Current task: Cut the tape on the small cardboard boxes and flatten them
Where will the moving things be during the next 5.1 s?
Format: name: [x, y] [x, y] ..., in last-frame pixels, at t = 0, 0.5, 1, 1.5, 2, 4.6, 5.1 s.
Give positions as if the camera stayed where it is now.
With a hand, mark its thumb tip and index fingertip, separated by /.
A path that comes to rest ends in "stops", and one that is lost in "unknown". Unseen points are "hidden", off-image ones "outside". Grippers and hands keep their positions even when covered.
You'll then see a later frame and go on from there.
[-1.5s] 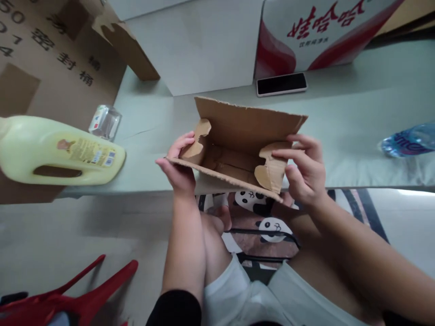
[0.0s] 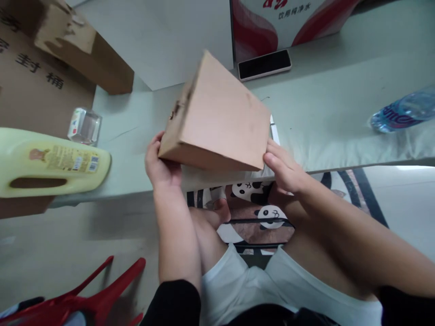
small brown cardboard box: [216, 118] [235, 110] [216, 143] [218, 142] [219, 143] [220, 139] [204, 148]
white utility knife: [274, 131] [274, 131] [274, 131] [274, 137] [281, 133] [292, 195] [283, 183]
left hand: [159, 138]/[164, 133] [200, 140]/[219, 155] [182, 141]/[177, 124] [195, 146]/[196, 130] [195, 148]/[196, 129] [190, 143]/[184, 124] [166, 161]/[186, 148]
right hand: [263, 155]/[239, 143] [270, 152]/[259, 122] [257, 165]/[244, 153] [268, 150]/[270, 138] [285, 147]/[269, 126] [278, 211]/[270, 198] [275, 197]/[261, 183]

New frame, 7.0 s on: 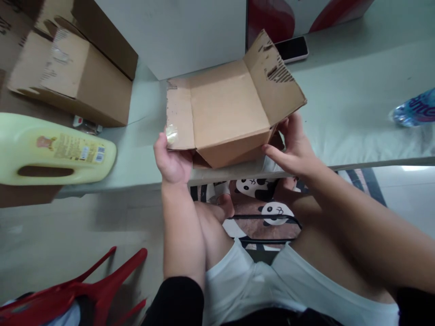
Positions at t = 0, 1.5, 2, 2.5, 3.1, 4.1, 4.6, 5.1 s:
small brown cardboard box: [228, 109] [215, 126] [240, 156] [244, 151] [232, 131] outside hidden hidden
right hand: [259, 152]/[271, 109] [281, 135]/[278, 141] [283, 131]/[273, 132] [283, 125]/[291, 108] [310, 100]/[309, 102] unknown

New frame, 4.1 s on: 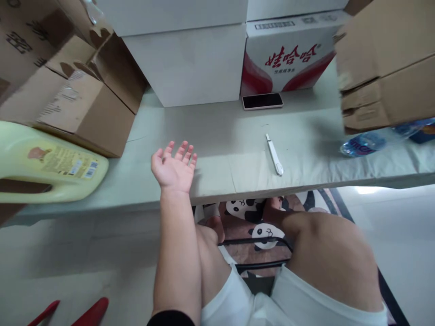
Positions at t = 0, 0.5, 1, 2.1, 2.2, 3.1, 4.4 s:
small brown cardboard box: [310, 86] [379, 22] hidden hidden hidden hidden hidden
small brown cardboard box: [85, 113] [85, 113] [85, 113] [131, 122] [163, 129] [237, 155] [240, 160]
left hand: [160, 147]/[173, 143] [169, 141]/[184, 141] [155, 145]/[171, 146] [100, 185]/[105, 184] [93, 188]/[100, 185] [190, 147]/[204, 152] [208, 151]/[217, 143]

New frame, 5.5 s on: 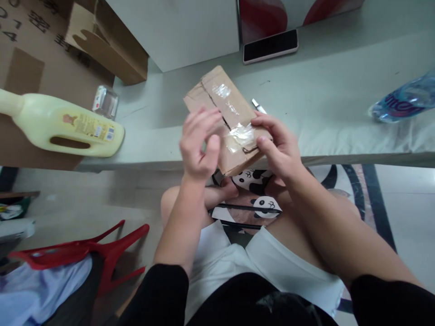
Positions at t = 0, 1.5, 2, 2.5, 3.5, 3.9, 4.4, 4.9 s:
small brown cardboard box: [228, 120] [236, 122] [236, 121] [236, 121] [238, 121] [238, 121] [239, 121] [246, 119]
white utility knife: [259, 108] [304, 155] [286, 163] [296, 161] [313, 156] [325, 167] [335, 177] [348, 170]
left hand: [213, 138]/[224, 123] [233, 149]/[245, 142] [233, 149]/[244, 142] [233, 149]/[245, 143] [232, 148]/[244, 143] [234, 148]/[246, 142] [234, 149]/[245, 143] [245, 149]/[236, 127]
right hand: [259, 136]/[250, 124] [308, 162]/[289, 156] [279, 174]/[269, 175] [295, 166]/[278, 168] [316, 150]/[293, 160] [320, 158]/[296, 167] [329, 170]/[301, 176] [376, 170]/[326, 171]

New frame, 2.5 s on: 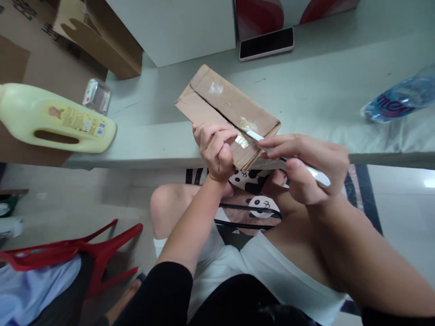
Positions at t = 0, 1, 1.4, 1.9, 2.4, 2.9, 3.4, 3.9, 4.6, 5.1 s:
small brown cardboard box: [228, 116] [230, 116] [231, 115] [232, 116] [237, 112] [226, 106] [190, 116] [223, 122] [228, 126] [224, 121]
white utility knife: [285, 157] [308, 151] [326, 162] hidden [353, 163] hidden [288, 109] [294, 110] stops
left hand: [224, 145]/[237, 139] [223, 143]/[237, 140] [225, 144]/[238, 139] [226, 145]/[238, 139] [236, 144]/[227, 121] [244, 136]/[198, 104] [152, 136]/[142, 126] unknown
right hand: [286, 162]/[268, 164] [307, 145]/[284, 156] [311, 154]/[286, 163] [319, 166]/[291, 172] [367, 165]/[316, 167] [331, 179]/[309, 154] [262, 137]/[266, 122] [261, 143]/[266, 135] [254, 164]/[256, 152] [243, 170]/[250, 134]

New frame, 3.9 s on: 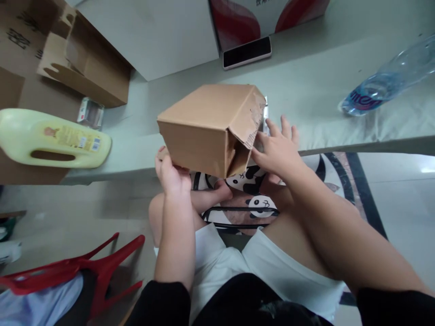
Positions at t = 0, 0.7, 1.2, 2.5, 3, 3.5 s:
small brown cardboard box: [211, 129] [212, 132] [210, 128] [206, 154] [182, 127] [218, 80]
right hand: [247, 145]/[253, 136] [239, 165]/[241, 154] [231, 172]/[235, 138] [257, 134]/[259, 147] [247, 136]/[258, 115] [262, 123]/[263, 128]

